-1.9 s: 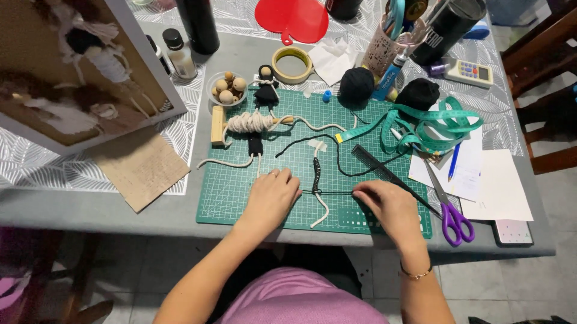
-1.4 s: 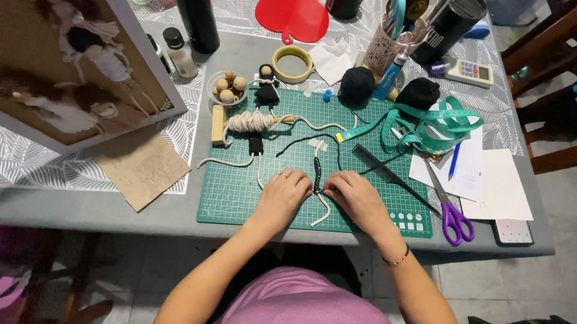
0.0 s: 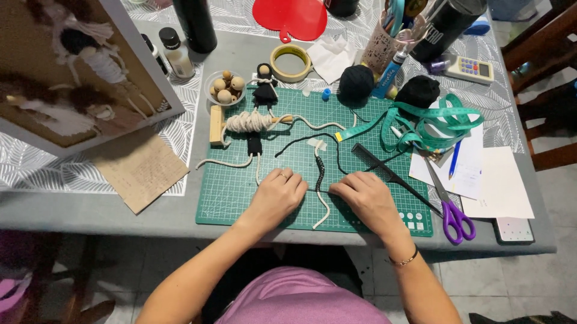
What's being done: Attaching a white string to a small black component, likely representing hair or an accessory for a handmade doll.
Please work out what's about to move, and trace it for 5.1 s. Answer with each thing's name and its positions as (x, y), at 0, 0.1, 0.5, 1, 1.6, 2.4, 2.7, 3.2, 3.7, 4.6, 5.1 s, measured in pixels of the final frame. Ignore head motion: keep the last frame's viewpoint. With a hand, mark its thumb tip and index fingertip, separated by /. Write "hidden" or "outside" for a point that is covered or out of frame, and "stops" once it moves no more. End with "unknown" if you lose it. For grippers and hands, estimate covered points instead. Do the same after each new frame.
thin black knotted band on white cord: (321, 175) (321, 175) (320, 176) (319, 178) (329, 167) (323, 172) (340, 174) (285, 184) (288, 185) (281, 198) (309, 174)
black doll body with white cord legs: (254, 144) (254, 144) (254, 144) (254, 144) (254, 144) (254, 144) (254, 144) (254, 144) (254, 144) (254, 144) (264, 157)
left hand: (300, 183)/(296, 190) (299, 183)/(297, 189) (305, 194)/(298, 192) (284, 266)/(279, 265) (300, 181)/(298, 176) (312, 131)/(313, 134) (320, 146)/(321, 139) (274, 173)/(271, 184) (273, 182)/(275, 194) (268, 202)/(278, 207) (263, 187)/(262, 176)
right hand: (333, 188)/(334, 189) (333, 188)/(335, 190) (333, 196)/(334, 193) (337, 192)/(339, 190) (325, 162)/(332, 164) (322, 172)/(330, 174) (341, 178)/(343, 175) (300, 182)/(287, 165) (307, 181)/(300, 176) (295, 199)/(291, 195) (324, 176)/(320, 170)

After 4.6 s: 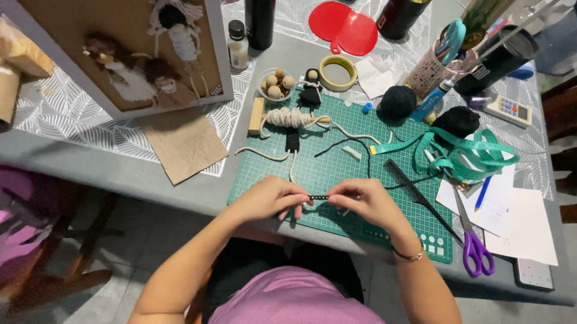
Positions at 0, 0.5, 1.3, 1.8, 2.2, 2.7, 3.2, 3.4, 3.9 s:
thin black knotted band on white cord: (318, 197) (347, 179) (315, 162) (311, 163) (313, 161) (313, 161) (309, 167) stops
black doll body with white cord legs: (292, 140) (301, 157) (310, 180) (310, 180) (310, 180) (310, 180) (309, 184) stops
left hand: (305, 198)/(312, 205) (297, 185)/(297, 174) (305, 163)/(307, 159) (296, 169)/(301, 156) (300, 166)/(302, 159) (303, 167)/(303, 161) (306, 176)/(303, 167) (302, 170)/(305, 156) (303, 171)/(306, 163)
right hand: (330, 201)/(326, 197) (360, 184)/(357, 178) (324, 167)/(324, 161) (326, 173)/(321, 160) (328, 170)/(324, 158) (327, 169)/(323, 163) stops

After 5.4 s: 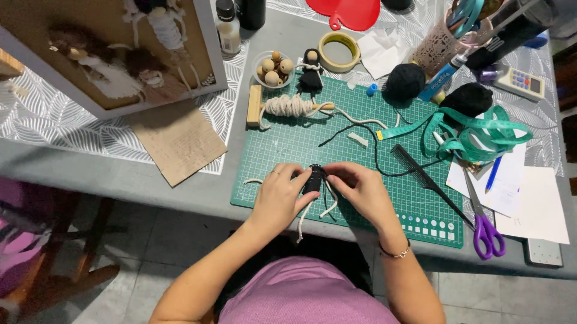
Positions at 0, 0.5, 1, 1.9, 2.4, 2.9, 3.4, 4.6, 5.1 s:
left hand: (316, 193)/(309, 173) (316, 193)/(309, 171) (313, 196)/(310, 172) (312, 195)/(310, 167) (314, 195)/(311, 170) (314, 194)/(312, 170) (315, 194)/(306, 163) (315, 193)/(311, 171) (312, 181)/(314, 162)
right hand: (330, 179)/(323, 167) (327, 175)/(324, 170) (336, 180)/(324, 176) (324, 184)/(323, 172) (335, 178)/(326, 170) (336, 176)/(327, 169) (322, 185)/(324, 170) (317, 175)/(317, 163) (319, 177)/(317, 165)

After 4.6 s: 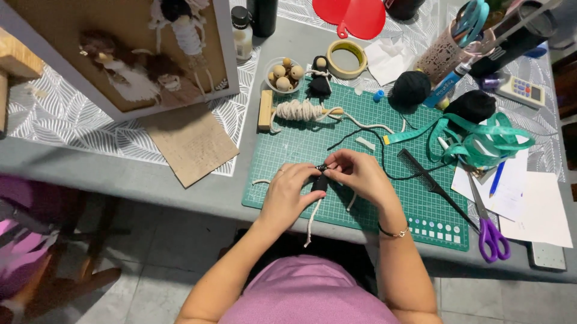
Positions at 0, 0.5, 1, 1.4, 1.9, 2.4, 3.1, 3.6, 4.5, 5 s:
thin black knotted band on white cord: (322, 167) (321, 171) (335, 148) (335, 150) (340, 156) (344, 145) (345, 137) (346, 134) (348, 133) (357, 187)
black doll body with white cord legs: (319, 184) (319, 190) (334, 165) (336, 168) (335, 171) (336, 162) (338, 154) (342, 153) (342, 150) (359, 178)
left hand: (324, 195)/(320, 173) (322, 183)/(323, 165) (339, 157)/(338, 149) (339, 160)/(339, 150) (340, 156)/(342, 155) (340, 145)/(342, 142) (342, 135)/(344, 131) (341, 134)/(349, 130) (338, 141)/(346, 136) (351, 175)/(366, 171)
right hand: (326, 177)/(326, 165) (328, 179)/(326, 167) (344, 154)/(344, 145) (343, 156)/(344, 146) (342, 158)/(341, 150) (349, 153)/(347, 145) (347, 150)/(348, 141) (351, 147)/(354, 138) (351, 144)/(355, 133) (366, 175)/(362, 178)

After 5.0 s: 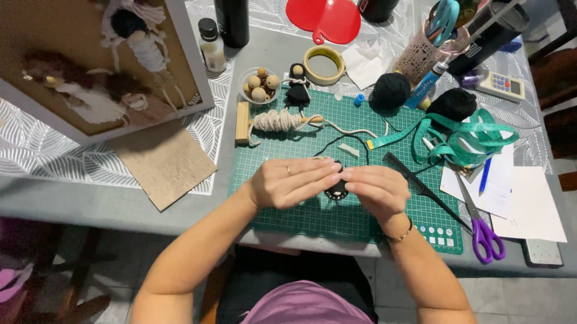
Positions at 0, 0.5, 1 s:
thin black knotted band on white cord: (336, 196) (335, 163) (320, 144)
black doll body with white cord legs: (337, 186) (324, 175) (289, 162)
left hand: (326, 185)/(342, 180) (323, 165)/(332, 155) (295, 165)/(289, 142)
right hand: (346, 182)/(342, 185) (340, 170)/(346, 157) (334, 158)/(332, 148)

